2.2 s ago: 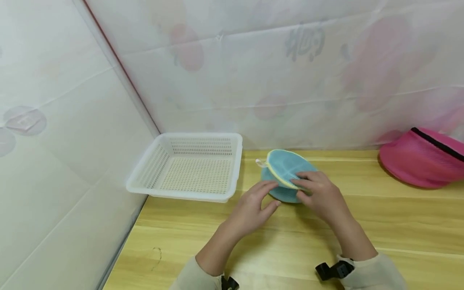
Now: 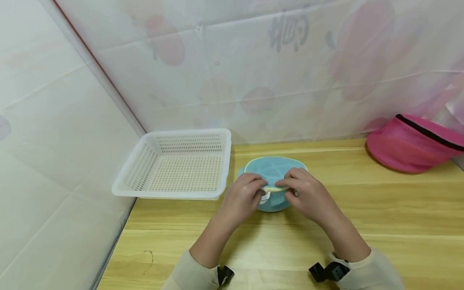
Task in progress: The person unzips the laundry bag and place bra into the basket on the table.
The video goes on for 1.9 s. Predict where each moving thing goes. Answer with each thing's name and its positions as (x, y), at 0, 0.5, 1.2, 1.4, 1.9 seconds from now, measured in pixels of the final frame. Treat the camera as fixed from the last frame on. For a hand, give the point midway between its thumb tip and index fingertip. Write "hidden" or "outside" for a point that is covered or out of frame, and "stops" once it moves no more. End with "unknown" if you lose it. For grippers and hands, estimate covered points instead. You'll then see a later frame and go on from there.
right hand: (290, 189) (279, 195) (276, 191) (280, 192) (280, 191)

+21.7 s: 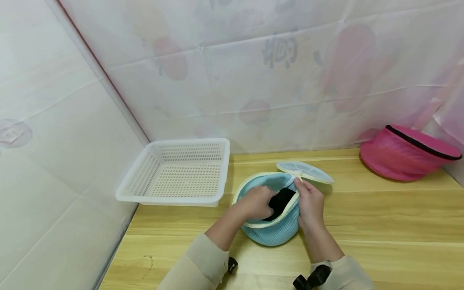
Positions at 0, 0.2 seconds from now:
left hand: (278, 210) (276, 194)

